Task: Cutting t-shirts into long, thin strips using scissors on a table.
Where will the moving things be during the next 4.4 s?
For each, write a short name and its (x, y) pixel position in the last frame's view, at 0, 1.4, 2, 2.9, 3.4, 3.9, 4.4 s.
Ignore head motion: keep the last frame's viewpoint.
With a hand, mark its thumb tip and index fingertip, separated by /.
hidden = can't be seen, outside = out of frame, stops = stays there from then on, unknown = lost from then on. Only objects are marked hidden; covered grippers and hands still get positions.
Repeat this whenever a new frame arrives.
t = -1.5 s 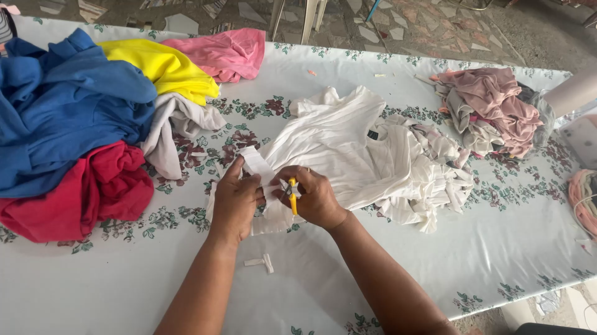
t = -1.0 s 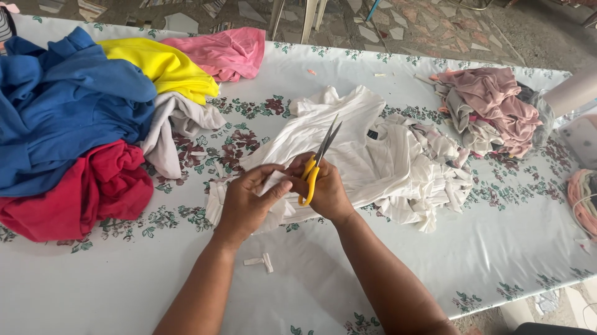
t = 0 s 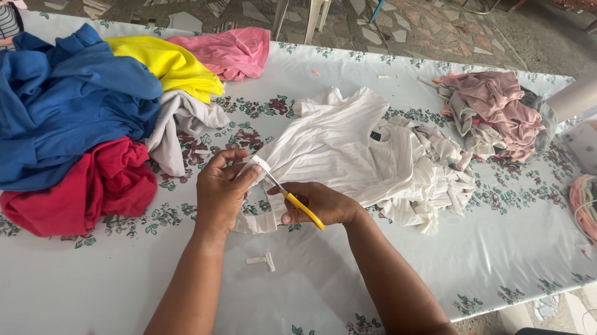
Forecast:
yellow-handled scissors: (287, 195) (282, 193) (278, 194) (365, 155) (410, 161) (405, 161) (341, 160)
long white fabric strip: (257, 177) (250, 185) (253, 186) (305, 169) (294, 153) (290, 153) (289, 174)
left hand: (258, 171)/(247, 156) (253, 175)/(252, 162) (256, 181)/(257, 171) (275, 194)/(271, 207) (191, 153)/(196, 171) (176, 150)/(186, 168) (256, 191)/(259, 182)
right hand: (280, 221)/(272, 195) (279, 219)/(273, 198) (276, 219)/(270, 203) (350, 146)/(360, 149) (407, 150)/(416, 152) (399, 146)/(412, 151) (319, 155)/(331, 141)

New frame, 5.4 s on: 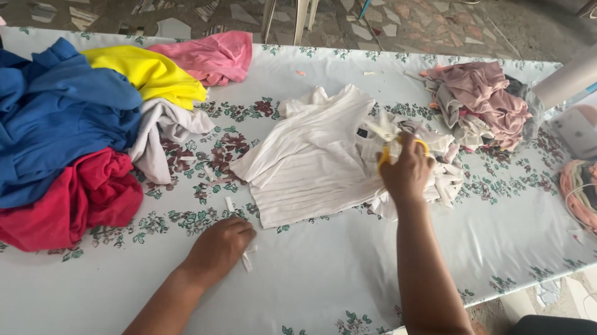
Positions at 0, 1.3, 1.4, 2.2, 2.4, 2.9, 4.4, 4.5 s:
yellow-handled scissors: (396, 146) (358, 161) (356, 160) (357, 160) (357, 160) (357, 162) (306, 118) (318, 117)
white ribbed t-shirt: (312, 158) (302, 159) (303, 159) (302, 161) (303, 160) (302, 164) (305, 171) (307, 169)
left hand: (244, 239)/(252, 237) (248, 169)/(247, 164) (244, 173)/(245, 170) (241, 177)/(240, 181) (228, 170)/(228, 170) (203, 165)/(203, 165) (259, 159)/(259, 154) (261, 147)/(256, 145)
right hand: (381, 155)/(398, 135) (354, 176)/(361, 156) (355, 176)/(361, 155) (349, 177)/(361, 156) (350, 177)/(362, 156) (349, 179)/(362, 158) (306, 130)/(308, 118) (319, 118)/(318, 105)

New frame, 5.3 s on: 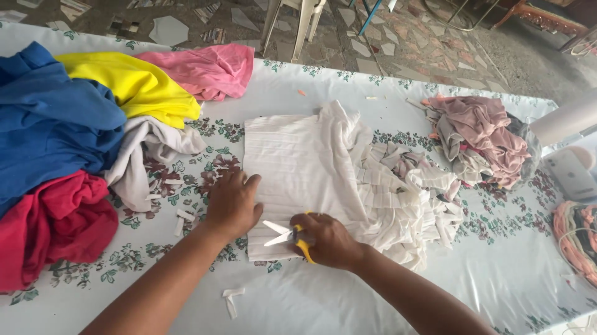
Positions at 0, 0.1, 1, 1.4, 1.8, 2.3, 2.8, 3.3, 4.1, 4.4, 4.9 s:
yellow-handled scissors: (294, 235) (291, 248) (277, 293) (273, 315) (280, 319) (321, 227) (336, 185) (320, 198) (311, 201) (307, 234) (288, 281)
white ribbed t-shirt: (303, 177) (303, 177) (307, 193) (299, 197) (298, 200) (296, 203) (297, 205) (286, 208) (289, 195) (293, 182) (304, 178)
left hand: (258, 204)/(256, 179) (255, 186)/(258, 168) (264, 145)/(263, 135) (249, 131)/(241, 121) (234, 125)/(229, 113) (231, 128)/(217, 107) (249, 290)/(252, 272) (274, 278)/(267, 303) (282, 279)/(290, 275) (270, 239)/(275, 230) (266, 216)/(273, 211)
right hand: (285, 247)/(286, 222) (290, 269)/(288, 245) (286, 298)/(278, 288) (287, 322)/(277, 304) (281, 321)/(275, 315) (303, 232)/(312, 208) (320, 189)/(319, 175) (294, 205)/(302, 184) (295, 209)/(288, 194) (303, 246)/(283, 244) (279, 291)/(273, 301)

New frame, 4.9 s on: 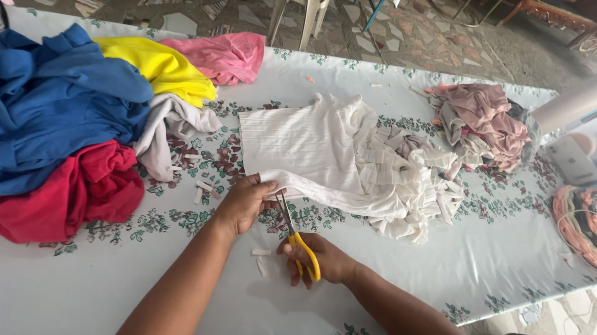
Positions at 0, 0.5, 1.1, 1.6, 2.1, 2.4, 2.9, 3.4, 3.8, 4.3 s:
yellow-handled scissors: (294, 237) (290, 240) (293, 249) (293, 253) (296, 255) (297, 258) (298, 260) (298, 261) (299, 256) (297, 255)
left hand: (274, 184)/(280, 181) (270, 206)/(278, 203) (275, 215)/(277, 210) (274, 221)/(275, 209) (280, 229)/(280, 215) (281, 231)/(278, 216) (284, 238)/(284, 220) (280, 230)/(282, 225) (285, 237)/(285, 223) (285, 241)/(284, 224)
right hand: (286, 243)/(281, 256) (276, 253)/(281, 264) (279, 259)/(288, 276) (280, 260)/(290, 284) (282, 261)/(291, 283) (282, 266)/(296, 290) (286, 265)/(298, 290) (284, 271)/(299, 296) (286, 269)/(302, 289) (284, 264)/(298, 287)

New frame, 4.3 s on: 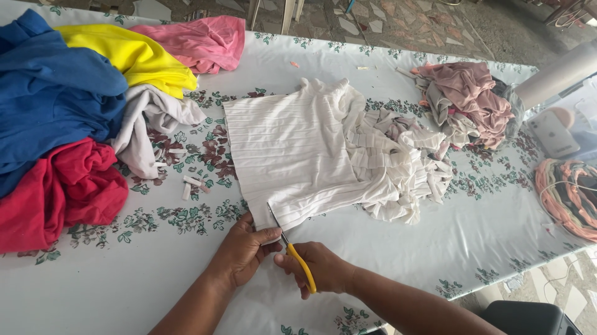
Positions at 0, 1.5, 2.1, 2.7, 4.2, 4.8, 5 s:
yellow-handled scissors: (289, 246) (290, 232) (291, 229) (292, 229) (281, 222) (277, 211) (277, 212)
left hand: (276, 232)/(275, 215) (281, 232)/(285, 223) (283, 239)/(287, 227) (283, 241)/(289, 234) (288, 250)/(294, 253) (285, 254)/(291, 256) (291, 254)/(292, 254)
right hand: (277, 255)/(292, 277) (277, 238)/(291, 263) (279, 235)/(299, 260) (278, 233)/(296, 256) (266, 225)/(280, 252) (262, 210)/(276, 236) (261, 214)/(273, 236)

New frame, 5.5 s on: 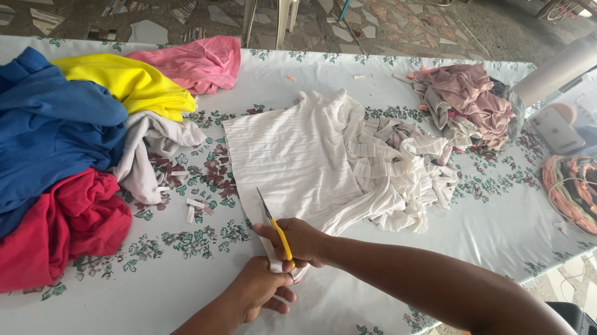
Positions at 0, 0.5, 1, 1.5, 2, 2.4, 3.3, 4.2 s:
yellow-handled scissors: (273, 222) (272, 218) (267, 209) (265, 204) (266, 204) (266, 198) (262, 192) (263, 186)
left hand: (290, 278)/(290, 273) (289, 280)/(291, 275) (289, 281)/(288, 276) (289, 285)/(282, 279) (260, 243)/(250, 230) (281, 264)/(280, 248) (286, 263)/(288, 257) (298, 272)/(304, 265)
right hand: (256, 227)/(267, 247) (255, 223)/(265, 242) (251, 212)/(264, 235) (248, 207)/(262, 228) (250, 207)/(262, 228) (248, 201)/(265, 221) (244, 193)/(253, 212) (246, 190)/(260, 209)

